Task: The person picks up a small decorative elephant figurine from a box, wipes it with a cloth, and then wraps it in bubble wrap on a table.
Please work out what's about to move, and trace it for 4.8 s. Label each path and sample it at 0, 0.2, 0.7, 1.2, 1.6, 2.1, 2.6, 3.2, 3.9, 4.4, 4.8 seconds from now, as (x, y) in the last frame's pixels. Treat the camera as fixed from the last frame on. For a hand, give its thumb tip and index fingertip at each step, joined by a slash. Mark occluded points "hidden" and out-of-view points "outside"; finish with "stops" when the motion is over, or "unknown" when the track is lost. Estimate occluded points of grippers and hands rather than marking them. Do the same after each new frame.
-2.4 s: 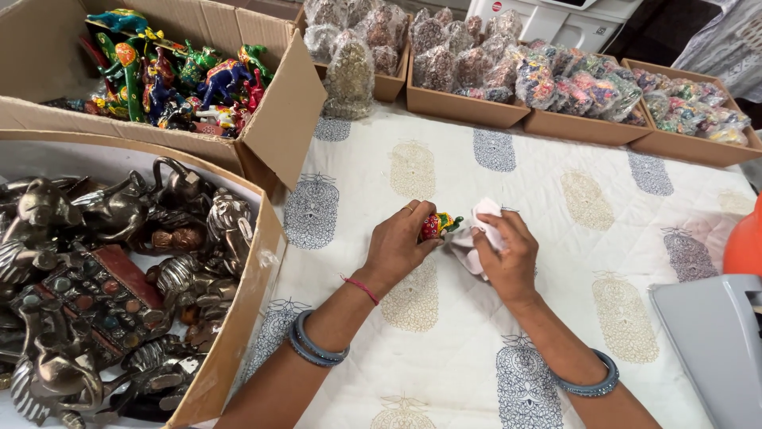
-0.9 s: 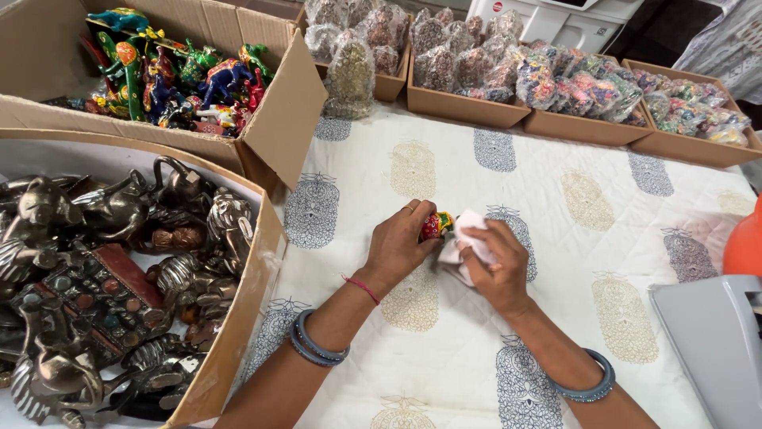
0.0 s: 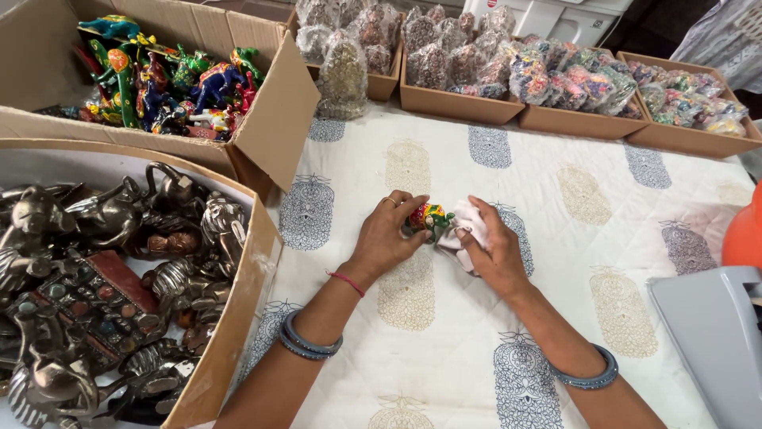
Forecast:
white wiping cloth: (464, 231) (463, 236) (464, 240) (458, 247) (461, 238) (455, 235) (458, 237) (459, 237) (460, 236) (459, 236) (461, 223)
right hand: (459, 233)/(463, 208) (456, 237)/(458, 211) (454, 239)/(457, 217) (461, 243)/(453, 226) (454, 244)/(452, 222) (449, 250)/(433, 229) (456, 249)/(443, 232) (455, 245)/(446, 223) (456, 247)/(446, 225) (448, 252)/(439, 230) (447, 247)/(434, 224)

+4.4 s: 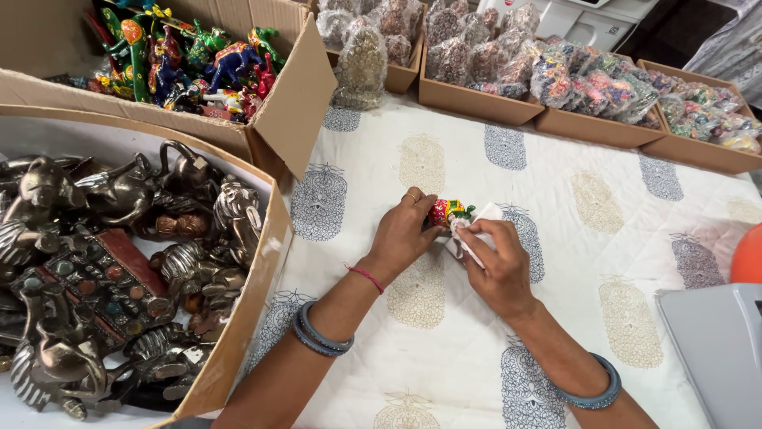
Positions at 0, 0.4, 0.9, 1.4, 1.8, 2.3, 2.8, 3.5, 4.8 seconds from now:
left hand: (441, 228)/(434, 197) (438, 229)/(435, 197) (438, 229)/(438, 198) (424, 228)/(446, 197) (440, 242)/(448, 189) (435, 239)/(447, 188) (425, 233)/(450, 190) (436, 241)/(449, 178) (452, 236)/(453, 213)

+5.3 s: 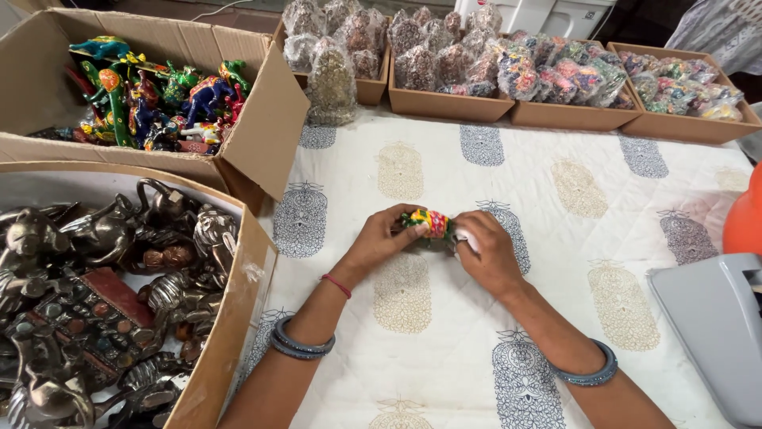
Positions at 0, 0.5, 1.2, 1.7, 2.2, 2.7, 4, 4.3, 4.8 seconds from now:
small painted green elephant figurine: (430, 224) (425, 222) (426, 218) (428, 223) (428, 220) (426, 218) (417, 208) (426, 219) (423, 221)
white wiping cloth: (467, 238) (462, 233) (465, 241) (463, 244) (467, 229) (457, 226) (467, 233) (465, 231) (462, 229)
left hand: (424, 230)/(425, 213) (421, 224)/(422, 212) (418, 222)/(420, 210) (419, 224)/(425, 211) (418, 216)/(423, 211) (416, 214)/(423, 211) (398, 202)/(410, 208) (406, 207)/(417, 216) (413, 211)/(416, 213)
right hand: (461, 241)/(453, 224) (453, 242)/(446, 217) (462, 238)/(455, 223) (459, 242)/(450, 223) (464, 237)/(463, 214) (436, 254)/(423, 236) (458, 240)/(453, 232) (460, 235)/(453, 217) (457, 237)/(450, 221)

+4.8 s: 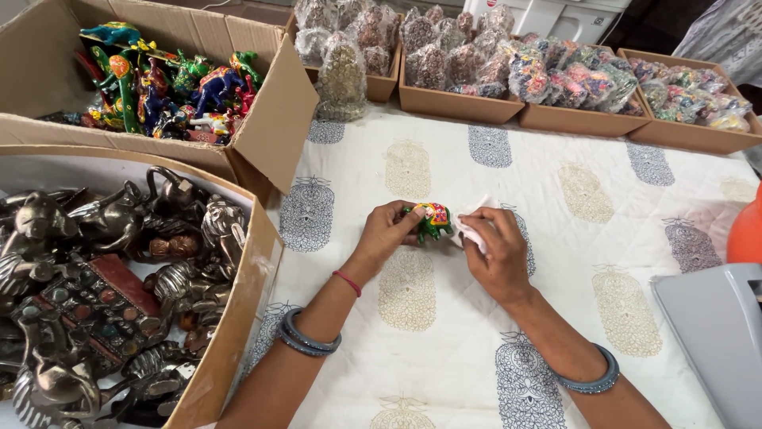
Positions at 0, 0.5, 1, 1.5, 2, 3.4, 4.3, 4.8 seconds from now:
small painted green elephant figurine: (431, 220) (432, 222) (439, 221) (430, 223) (418, 228) (423, 227) (485, 220) (487, 216)
white wiping cloth: (470, 230) (458, 236) (471, 231) (464, 229) (458, 231) (457, 241) (576, 239) (572, 241)
left hand: (421, 210)/(424, 212) (426, 212)/(424, 215) (431, 224)/(433, 206) (428, 210)/(417, 214) (423, 208)/(399, 223) (433, 226)/(411, 220) (462, 217)/(489, 215) (457, 223)/(501, 193)
right hand: (465, 238)/(459, 222) (446, 259)/(436, 248) (461, 236)/(455, 218) (450, 247)/(440, 220) (443, 255)/(433, 240) (449, 252)/(440, 241) (579, 243)/(574, 232) (575, 244)/(570, 231)

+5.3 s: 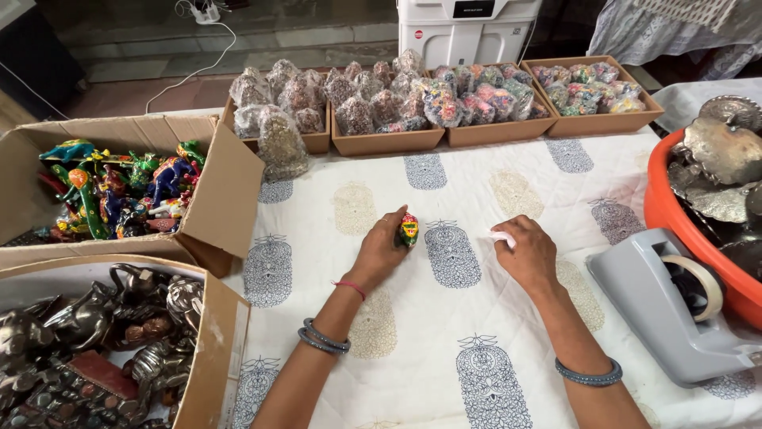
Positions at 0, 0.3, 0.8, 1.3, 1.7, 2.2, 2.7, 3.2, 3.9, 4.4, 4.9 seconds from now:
small painted green elephant figurine: (408, 229) (408, 227) (418, 245) stops
white wiping cloth: (504, 238) (505, 239) (493, 253) (348, 254) (282, 286) (322, 285) stops
left hand: (410, 246)/(402, 205) (411, 249)/(396, 201) (429, 320)/(420, 280) (431, 327)/(429, 295) (424, 327)/(427, 290) (407, 350)/(405, 314) (431, 341)/(432, 305) (452, 341)/(456, 306) (507, 392)/(510, 344) outside/(639, 419) (598, 418)/(616, 404)
right hand: (502, 242)/(495, 232) (502, 243)/(495, 233) (489, 258)/(481, 250) (322, 278)/(310, 257) (298, 291)/(287, 259) (518, 376)/(514, 363) outside outside outside outside outside

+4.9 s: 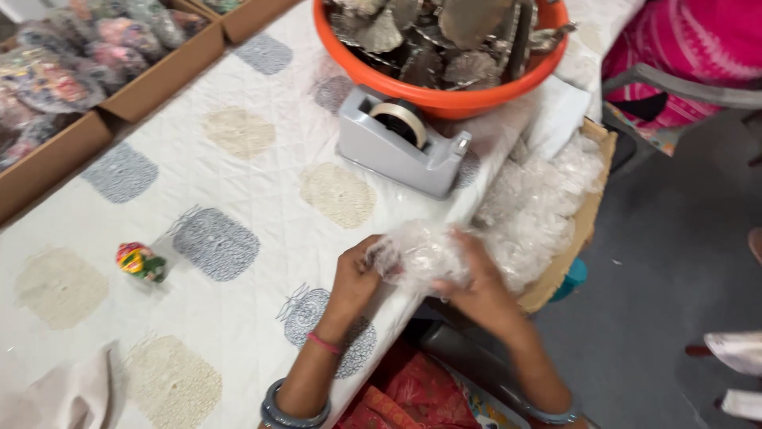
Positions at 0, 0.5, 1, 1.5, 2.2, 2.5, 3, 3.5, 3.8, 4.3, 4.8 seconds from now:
clear bubble wrap piece: (419, 256) (519, 209) hidden hidden hidden hidden hidden hidden hidden hidden hidden
clear bubble wrap piece: hidden hidden hidden hidden hidden (516, 222) (525, 205) (441, 256) (381, 223) (215, 297) (178, 310)
left hand: (389, 260)/(394, 238) (386, 272)/(390, 246) (392, 275)/(393, 258) (389, 275)/(393, 258) (389, 277)/(393, 258) (389, 277)/(394, 259) (392, 278)/(394, 259) (426, 258)/(407, 217) (301, 259)/(304, 260) (191, 301)/(189, 277) (133, 327)/(151, 307)
right hand: (440, 278)/(452, 229) (522, 235)/(531, 213) (418, 222)/(415, 220) (507, 241)/(504, 227) (533, 220)/(532, 209) (523, 230)/(525, 218) (549, 194)/(548, 188) (460, 244)/(454, 234) (404, 201)/(396, 196) (180, 266)/(162, 265) (186, 286)/(147, 256)

